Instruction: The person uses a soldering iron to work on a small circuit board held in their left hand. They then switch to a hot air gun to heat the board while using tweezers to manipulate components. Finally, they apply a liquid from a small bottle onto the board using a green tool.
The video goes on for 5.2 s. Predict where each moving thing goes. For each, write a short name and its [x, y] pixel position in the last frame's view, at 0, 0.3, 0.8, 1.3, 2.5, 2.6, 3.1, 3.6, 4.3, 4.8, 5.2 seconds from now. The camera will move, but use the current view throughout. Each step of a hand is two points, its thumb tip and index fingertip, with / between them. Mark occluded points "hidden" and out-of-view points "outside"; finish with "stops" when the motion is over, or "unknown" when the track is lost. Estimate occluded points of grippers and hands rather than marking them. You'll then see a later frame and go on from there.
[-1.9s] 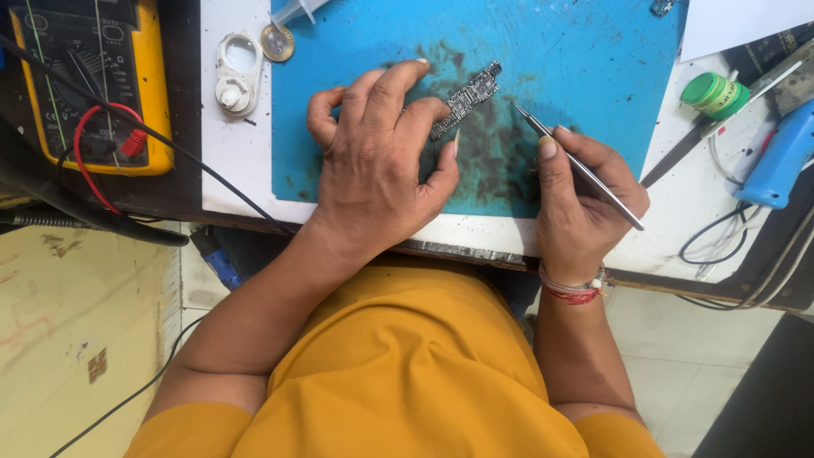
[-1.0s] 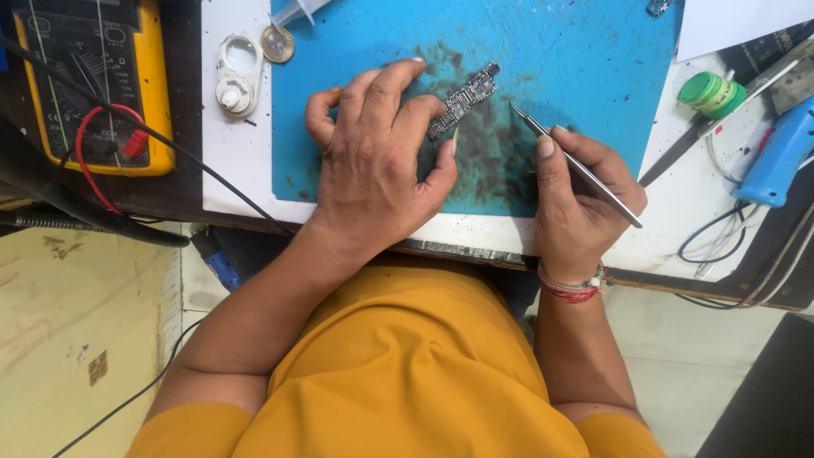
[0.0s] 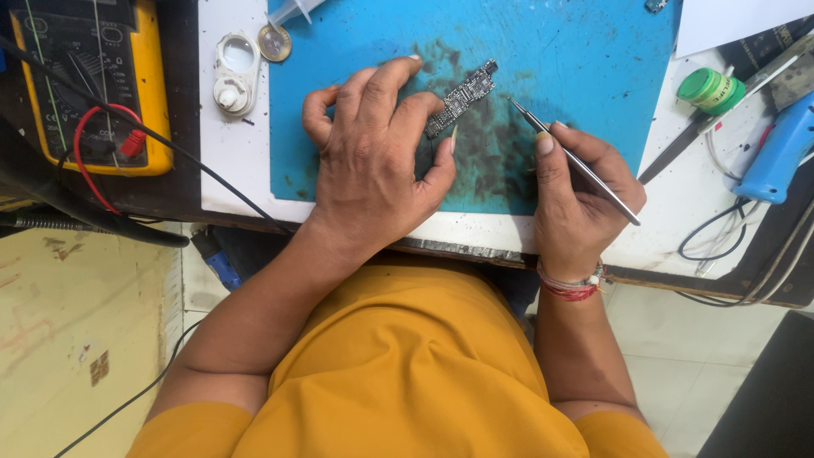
metal tweezers: [576, 163] [578, 164] [554, 168] [530, 171] [547, 159] [553, 165] [534, 113] [529, 114] [530, 111] [533, 105] [534, 98]
translucent plastic syringe: [308, 5] [308, 5] [308, 5] [308, 5] outside outside [389, 23] [393, 26] stops
right hand: [548, 141]/[557, 129] [549, 141]/[559, 129] [526, 153]/[540, 138] [503, 155]/[517, 140] [522, 150]/[542, 128] [525, 151]/[546, 128] [497, 98]/[519, 76] [495, 95]/[513, 75] [501, 95]/[516, 72] [505, 92]/[521, 62] [516, 88]/[522, 63]

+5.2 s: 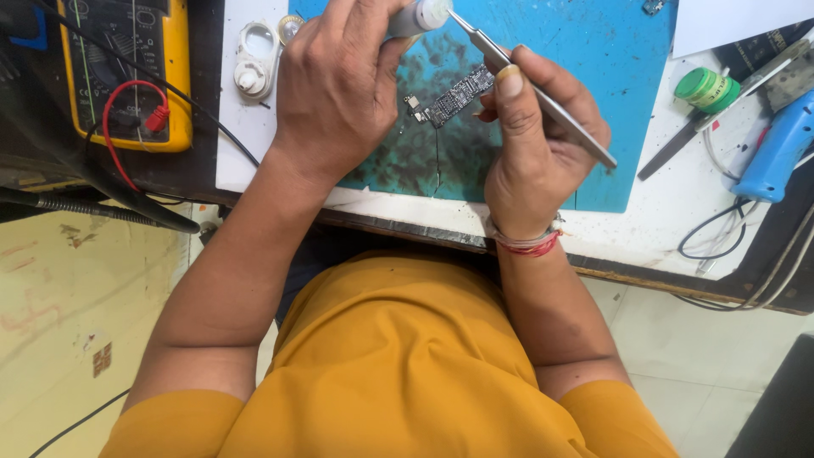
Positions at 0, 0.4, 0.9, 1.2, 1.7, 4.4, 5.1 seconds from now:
metal tweezers: [532, 89] [556, 66] [566, 153] [553, 155] [549, 154] [613, 110] [613, 110]
translucent plastic syringe: [410, 19] [397, 5] [354, 6] stops
left hand: [393, 37]/[399, 7] [382, 31]/outside [428, 111]/[416, 73] [448, 133]/[434, 94] [446, 134]/[439, 100] [439, 143]/[439, 117] [442, 136]/[444, 113]
right hand: [515, 79]/[521, 58] [568, 64]/[559, 36] [539, 137]/[548, 123] [524, 135]/[536, 121] [519, 136]/[532, 119] unknown

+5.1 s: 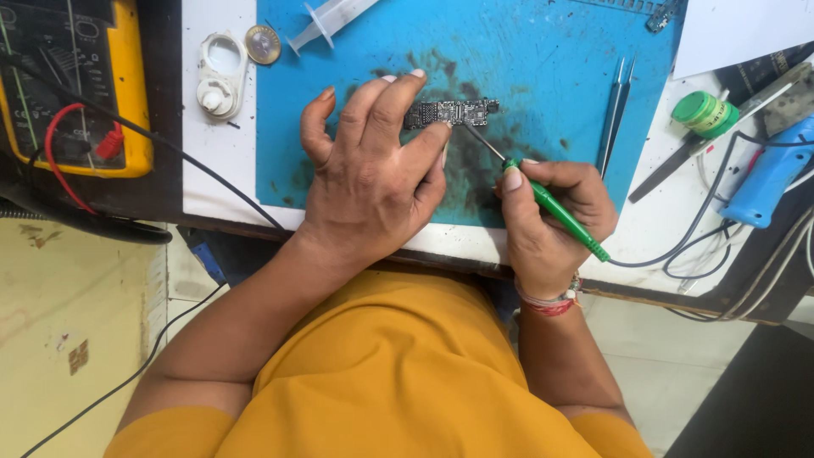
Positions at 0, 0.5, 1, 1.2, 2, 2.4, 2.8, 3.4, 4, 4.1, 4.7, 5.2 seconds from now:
green-handled soldering iron: [539, 193] [536, 195] [536, 196] [536, 195] [539, 199] [520, 207] stops
right hand: [517, 171]/[531, 170] [510, 170]/[524, 172] [509, 170]/[523, 172] [510, 169]/[524, 171] [517, 176]/[534, 170] [498, 180]/[513, 184] stops

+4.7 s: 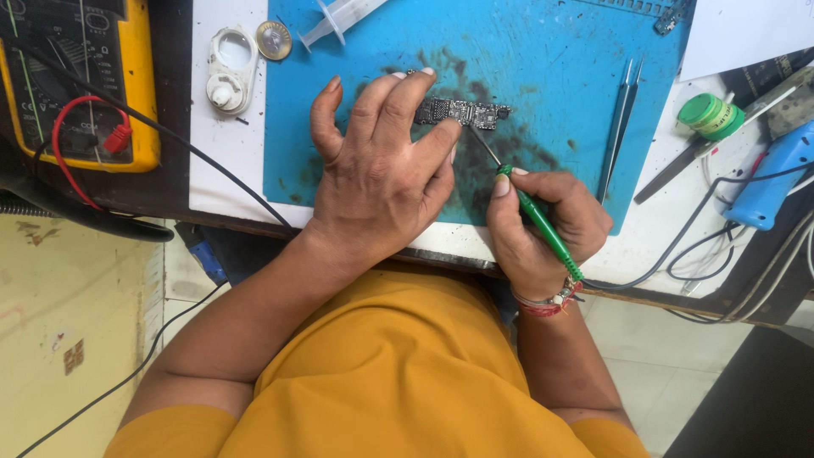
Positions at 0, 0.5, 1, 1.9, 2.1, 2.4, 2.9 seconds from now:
green-handled soldering iron: [528, 204] [528, 204] [531, 205] [529, 204] [527, 205] [525, 205] [550, 203]
right hand: [507, 175]/[521, 178] [509, 177]/[523, 180] [510, 176]/[524, 179] [508, 177]/[522, 182] [507, 178]/[522, 184] [507, 179]/[520, 183] [525, 175]/[539, 172]

